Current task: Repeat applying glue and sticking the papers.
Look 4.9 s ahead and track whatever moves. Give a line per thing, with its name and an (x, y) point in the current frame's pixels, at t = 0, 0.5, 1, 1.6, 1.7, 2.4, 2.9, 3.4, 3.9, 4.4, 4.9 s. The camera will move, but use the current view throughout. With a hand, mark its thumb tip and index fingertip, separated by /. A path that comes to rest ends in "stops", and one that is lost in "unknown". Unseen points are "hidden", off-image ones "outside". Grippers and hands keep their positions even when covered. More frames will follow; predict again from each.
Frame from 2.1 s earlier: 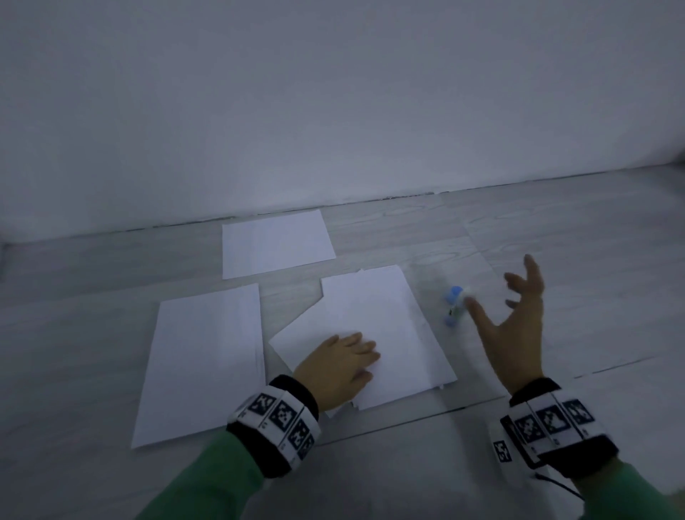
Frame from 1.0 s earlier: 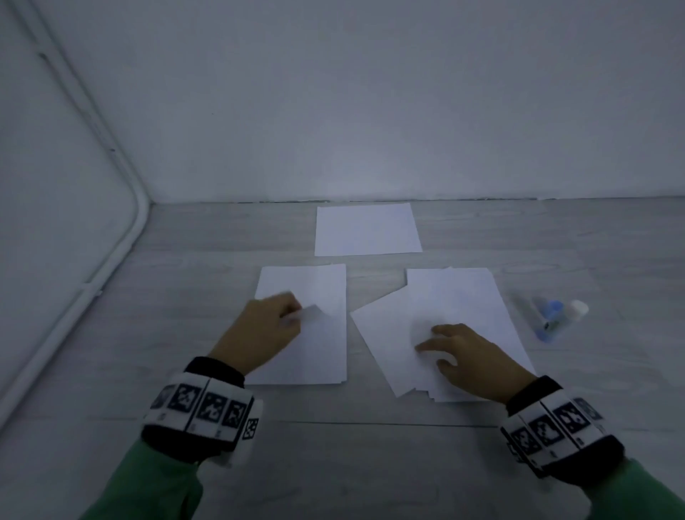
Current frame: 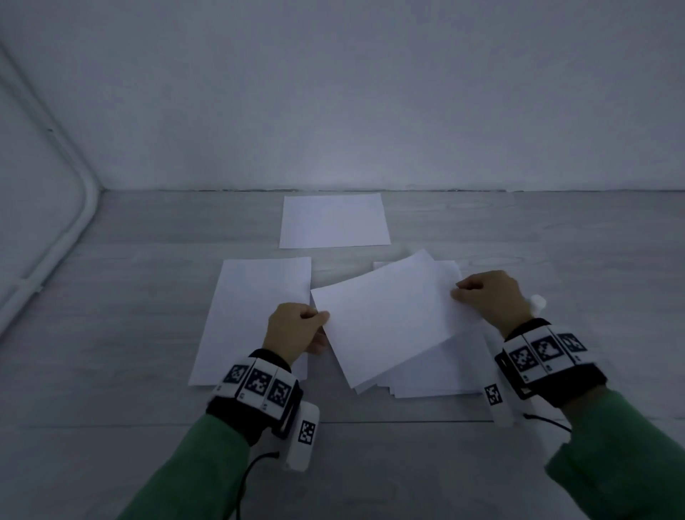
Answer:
white paper sheet: (394, 317) (391, 320) (392, 323) (391, 324) (391, 324) (391, 324) (396, 318) (364, 218) (336, 213) stops
left hand: (326, 313)/(326, 325) (327, 318)/(319, 333) (331, 321)/(319, 338) (384, 339)/(367, 287) (391, 361)/(373, 291) (388, 374)/(370, 302) (388, 374)/(369, 300) (305, 234)/(303, 232) (292, 214)/(283, 216) (291, 224)/(277, 217) (324, 228)/(316, 216)
right hand: (454, 290)/(453, 289) (449, 293)/(452, 297) (448, 296)/(453, 300) (395, 323)/(388, 274) (388, 343)/(377, 289) (421, 297)/(436, 264) (434, 293)/(441, 293) (421, 212)/(425, 213) (384, 208)/(387, 207) (377, 219)/(392, 211) (381, 205)/(391, 198)

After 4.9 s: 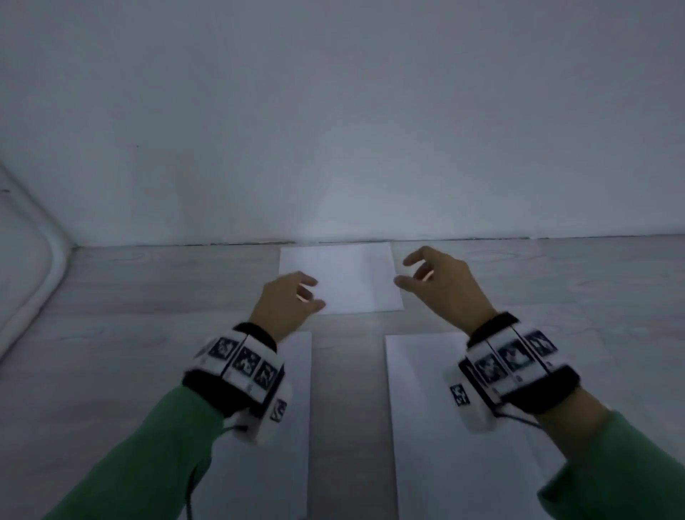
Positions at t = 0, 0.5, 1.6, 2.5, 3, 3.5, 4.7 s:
white paper sheet: (455, 429) (455, 429) (457, 411) (460, 412) (457, 410) (467, 412) (474, 410)
left hand: (325, 300)/(316, 283) (417, 441)/(423, 423) (419, 426)/(415, 430) (426, 424)/(424, 417) (427, 427)/(425, 410) (460, 436)/(441, 432) (539, 496)/(459, 380)
right hand: (393, 276)/(404, 265) (479, 451)/(463, 418) (492, 452)/(470, 427) (492, 453)/(468, 427) (487, 451)/(465, 420) (470, 441)/(468, 422) (501, 370)/(494, 394)

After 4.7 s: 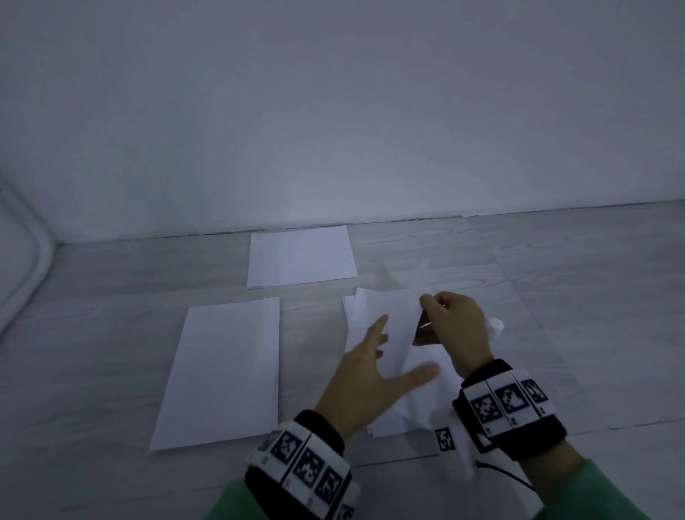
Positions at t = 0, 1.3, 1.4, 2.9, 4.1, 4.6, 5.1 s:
glue stick: (495, 327) (489, 329) (501, 324) (335, 322) (306, 352) (342, 409) (371, 396)
white paper sheet: (412, 343) (396, 374) (386, 365) (376, 366) stops
left hand: (433, 363)/(391, 309) (352, 381)/(359, 368) (344, 370)/(350, 359) (333, 414)/(300, 361) (335, 413)/(297, 356) (335, 417)/(295, 363) (334, 417)/(294, 363)
right hand: (424, 301)/(419, 318) (473, 341)/(481, 342) (482, 334)/(490, 343) (328, 332)/(339, 327) (299, 362)/(311, 356) (335, 423)/(340, 412) (363, 410)/(371, 405)

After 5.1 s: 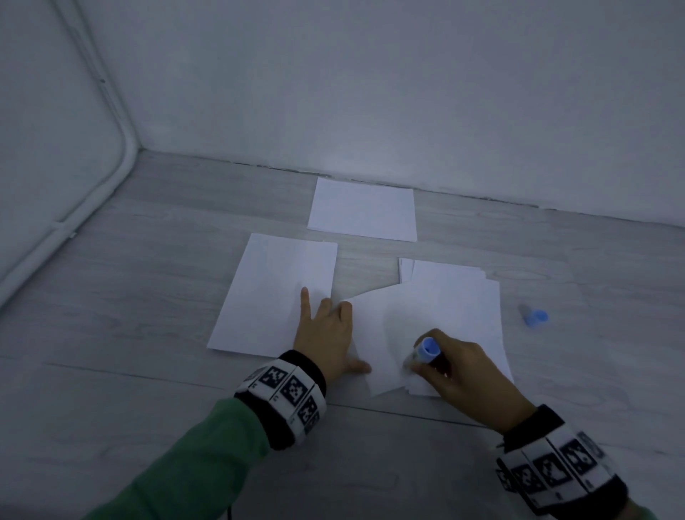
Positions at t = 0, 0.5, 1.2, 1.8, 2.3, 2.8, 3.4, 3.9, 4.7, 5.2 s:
glue stick: (423, 353) (489, 334) (498, 266) (491, 289) (526, 325) (588, 318) (571, 325) stops
white paper sheet: (275, 294) (275, 294) (275, 294) (275, 294) (275, 294) (275, 294) (275, 294) (275, 294) (281, 292) (393, 255)
left hand: (374, 364)/(344, 307) (376, 364)/(345, 304) (451, 335)/(453, 301) (454, 340)/(457, 314) (454, 340)/(458, 314) (453, 342)/(458, 313) (457, 338)/(458, 313) (342, 338)/(349, 301) (285, 301)/(299, 296) (339, 208)/(354, 198)
right hand: (410, 363)/(419, 361) (477, 343)/(483, 340) (484, 275)/(489, 270) (475, 302)/(487, 299) (507, 336)/(513, 335) (561, 325)/(580, 315) (557, 328)/(613, 310) (416, 330)/(394, 312) (414, 336)/(394, 314) (465, 270)/(458, 263)

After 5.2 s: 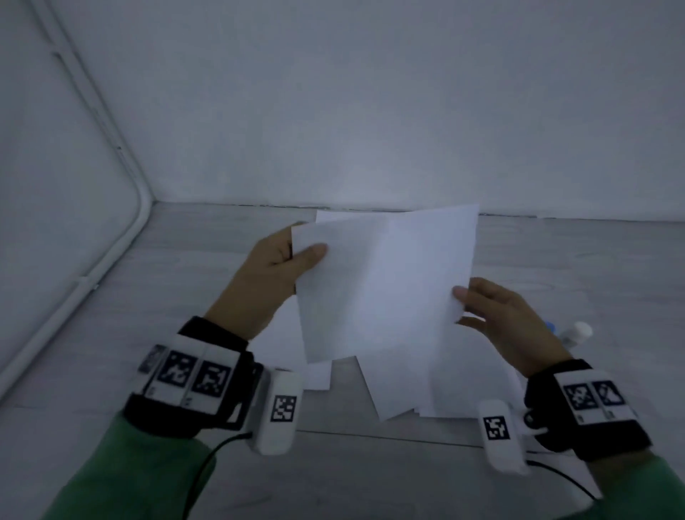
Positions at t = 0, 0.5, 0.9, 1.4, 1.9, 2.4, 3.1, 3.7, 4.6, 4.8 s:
white paper sheet: (383, 282) (421, 341) (427, 349) (424, 348) (422, 352) (422, 352) (429, 351) (401, 240) (363, 237) (362, 237)
left hand: (325, 245)/(339, 234) (363, 347)/(358, 351) (363, 356)/(357, 364) (361, 357)/(357, 365) (391, 343)/(372, 315) (404, 400)/(388, 321) (403, 405)/(387, 323) (356, 249)/(323, 230) (325, 235)/(312, 220) (359, 257)/(353, 247)
right hand: (456, 290)/(449, 284) (488, 326)/(489, 324) (490, 336)/(493, 335) (487, 337)/(490, 339) (444, 343)/(451, 294) (429, 377)/(432, 307) (466, 330)/(478, 326) (466, 231)/(469, 233) (405, 234)/(409, 221) (412, 240)/(417, 227)

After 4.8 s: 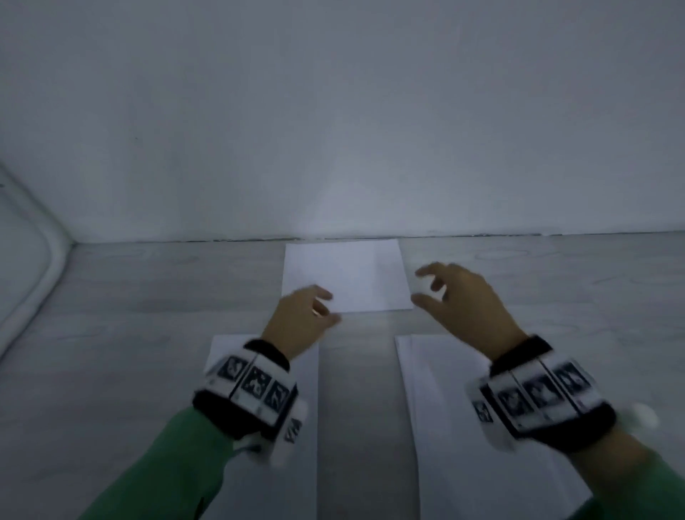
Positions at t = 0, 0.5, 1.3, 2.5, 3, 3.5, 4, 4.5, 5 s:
glue stick: (636, 419) (636, 419) (636, 419) (383, 387) (380, 384) (453, 318) (367, 418) (417, 472) (476, 476)
white paper sheet: (466, 429) (466, 429) (473, 425) (440, 447) stops
left hand: (342, 315)/(333, 298) (432, 474)/(420, 495) (437, 485)/(424, 437) (379, 516)/(373, 442) (378, 516)/(376, 444) (376, 517)/(375, 442) outside/(378, 448) outside/(383, 463) (400, 517)/(376, 469)
right hand: (409, 293)/(413, 272) (485, 476)/(469, 420) (489, 464)/(484, 417) (367, 400)/(377, 384) (363, 395)/(381, 386) (442, 325)/(458, 318) (352, 431)/(368, 420) (400, 492)/(412, 477) (462, 483)/(473, 486)

